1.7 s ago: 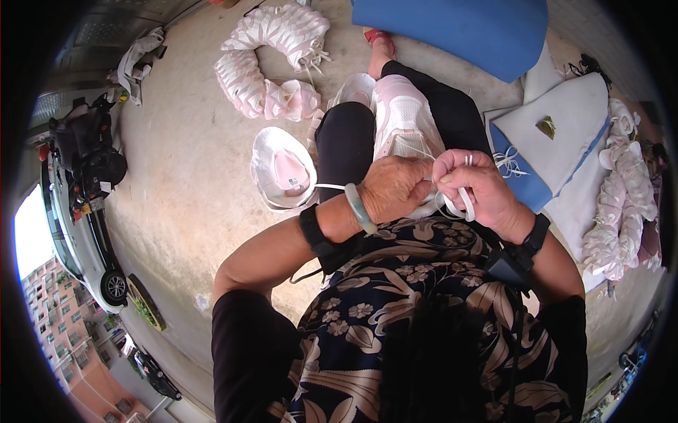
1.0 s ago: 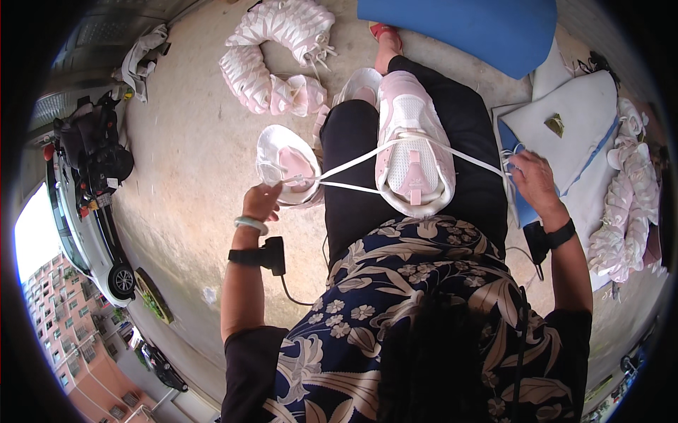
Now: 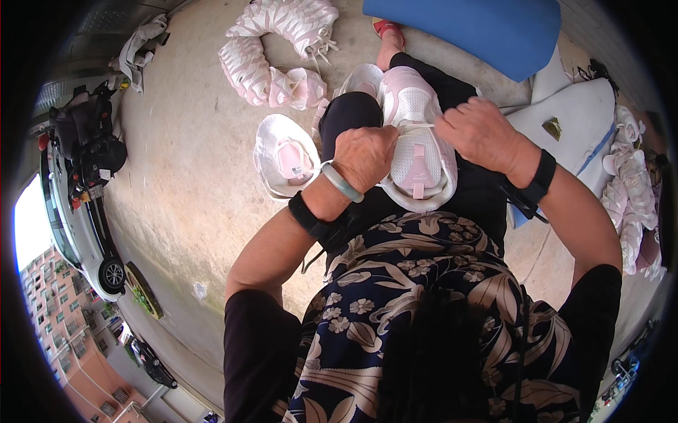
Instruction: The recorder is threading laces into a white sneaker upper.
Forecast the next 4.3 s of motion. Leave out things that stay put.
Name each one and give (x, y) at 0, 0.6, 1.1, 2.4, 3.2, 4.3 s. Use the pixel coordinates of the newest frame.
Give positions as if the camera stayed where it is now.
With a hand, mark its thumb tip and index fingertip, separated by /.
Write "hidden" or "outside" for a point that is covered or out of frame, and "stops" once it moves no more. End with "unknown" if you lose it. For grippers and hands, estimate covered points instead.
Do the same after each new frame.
left hand: (389, 144)/(390, 140) (369, 147)/(368, 145) (221, 178)/(220, 179) (380, 122)/(383, 135) (381, 145)/(381, 150) (394, 127)/(391, 123)
right hand: (450, 132)/(450, 129) (461, 165)/(458, 155) (585, 238)/(586, 230) (463, 117)/(457, 117) (444, 126)/(444, 124) (438, 132)/(450, 131)

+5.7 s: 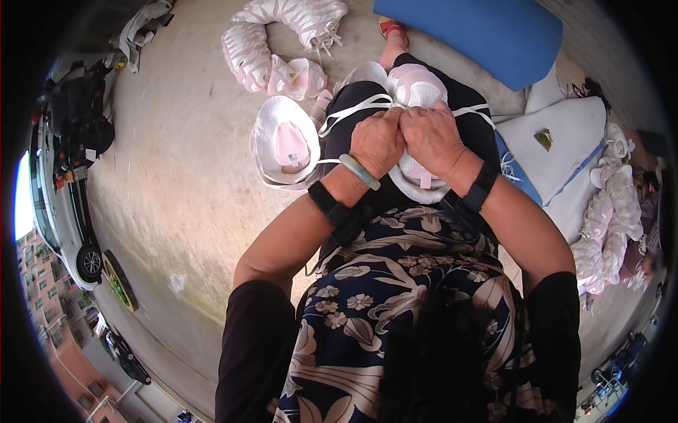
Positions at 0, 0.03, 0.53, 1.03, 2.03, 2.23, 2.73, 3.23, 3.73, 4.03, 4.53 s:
white shoelace: (394, 106) (394, 105) (425, 123) (423, 119) (418, 122) (417, 124) (420, 123) (418, 122) (438, 113) stops
left hand: (400, 125)/(399, 115) (400, 125)/(400, 114) (401, 129)/(401, 115) (389, 97)/(385, 83) (386, 125)/(380, 125) (389, 120)/(374, 128) (398, 123)/(371, 129) (403, 123)/(383, 123) (417, 124)/(421, 117) (427, 125)/(430, 120) (427, 137)/(424, 132)
right hand: (408, 130)/(408, 127) (408, 130)/(409, 127) (542, 233)/(543, 237) (497, 177)/(498, 165) (449, 149)/(455, 150) (452, 149)/(458, 151) (460, 162)/(467, 167) (506, 211)/(514, 214) (440, 149)/(453, 114) (447, 144)/(450, 119) (446, 141)/(446, 131)

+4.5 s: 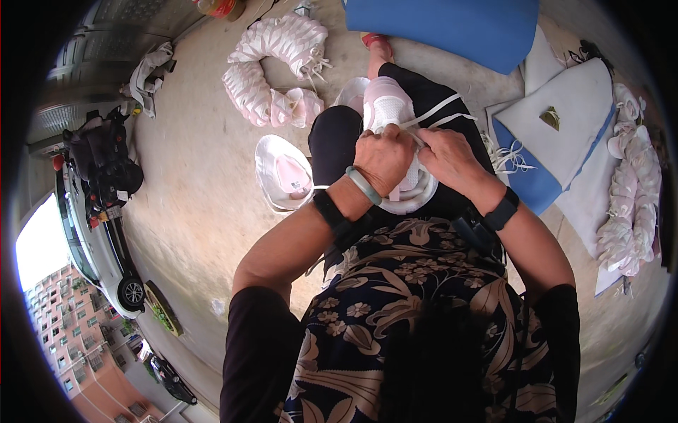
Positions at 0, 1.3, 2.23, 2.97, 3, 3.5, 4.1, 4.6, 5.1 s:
white shoelace: (413, 127) (395, 141) (395, 137) (395, 147) (395, 146) (398, 144) stops
left hand: (406, 150)/(401, 146) (242, 244)/(240, 240) (389, 152)/(382, 138) (341, 177)/(338, 185) (341, 175)/(342, 183) (329, 171)/(334, 160) (297, 171)/(298, 175) (214, 202)/(217, 203) (308, 177)/(309, 199)
right hand: (425, 150)/(425, 140) (422, 147)/(431, 129) (410, 135)/(417, 137) (419, 144)/(427, 144) (421, 146)/(430, 146) (459, 166)/(456, 161) (497, 174)/(494, 169) (588, 218)/(588, 215) (513, 177)/(510, 183)

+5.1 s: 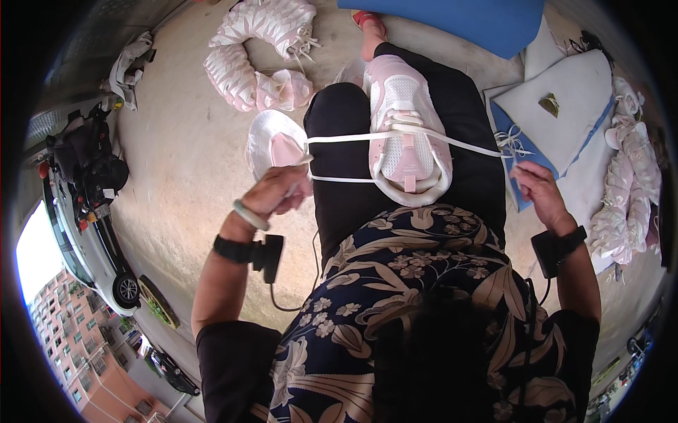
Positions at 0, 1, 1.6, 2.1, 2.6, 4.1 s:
white shoelace: (404, 129) (409, 124) (406, 124) (404, 124) (406, 124) (381, 122)
left hand: (303, 170)/(305, 193) (356, 119)/(356, 137) (367, 123)/(370, 127) (369, 120)/(372, 124) (370, 121)/(372, 123) (384, 149)/(381, 129)
right hand: (518, 169)/(514, 174) (438, 130)/(438, 128) (433, 134)/(436, 127) (431, 135)/(436, 128) (431, 135)/(435, 127) (396, 142)/(402, 137)

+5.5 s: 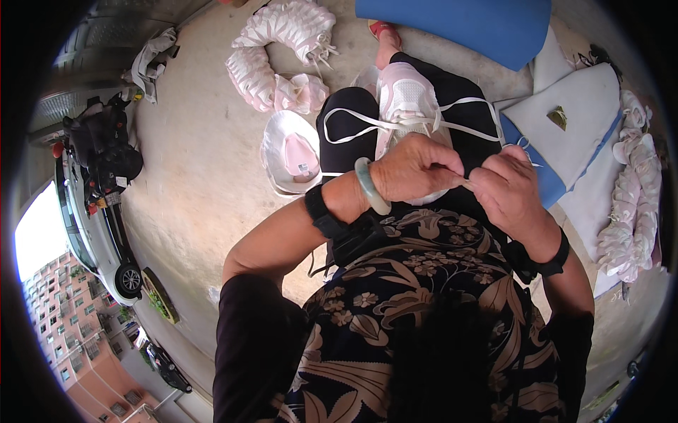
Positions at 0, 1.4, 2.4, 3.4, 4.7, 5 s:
white and pink sneaker upper: (411, 127) (405, 134) (405, 136) (402, 137) (402, 135) (407, 135)
white shoelace: (412, 124) (410, 121) (402, 128) (384, 122) (423, 143) (431, 136)
left hand: (457, 182)/(456, 179) (395, 149)/(401, 141) (350, 125)/(354, 118) (295, 106)/(305, 100) (407, 137)/(413, 133) (417, 143)/(416, 139)
right hand: (474, 186)/(478, 179) (421, 144)/(418, 134) (483, 143)/(486, 139) (425, 141)/(421, 138) (423, 164)/(430, 130) (436, 153)/(435, 135)

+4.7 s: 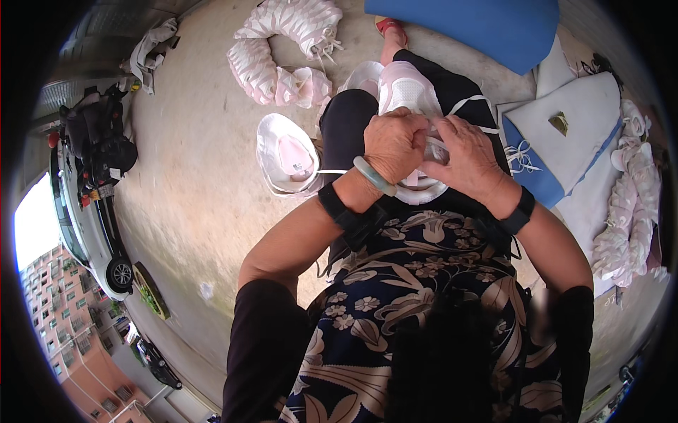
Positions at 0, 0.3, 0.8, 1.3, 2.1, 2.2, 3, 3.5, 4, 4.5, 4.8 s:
white shoelace: (432, 137) (440, 132) (437, 129) (413, 131) (425, 125) (426, 126) (424, 127) (419, 124) (416, 125) (415, 127) (413, 131)
left hand: (417, 131)/(422, 127) (426, 138)/(424, 134) (409, 148)/(411, 142) (246, 195)/(244, 196) (408, 148)/(411, 131) (407, 148)/(410, 130) (407, 146)/(409, 128) (393, 140)/(390, 128) (384, 142)/(383, 139) (282, 161)/(293, 148) (297, 160)/(314, 147)
right hand: (432, 159)/(440, 125) (444, 149)/(444, 130) (442, 150)/(446, 117) (442, 150)/(448, 120) (442, 120)/(444, 119) (444, 117)/(446, 116) (433, 103)/(431, 109) (431, 101)/(432, 110) (433, 122)/(442, 124) (430, 115)/(434, 116) (435, 153)/(445, 144)

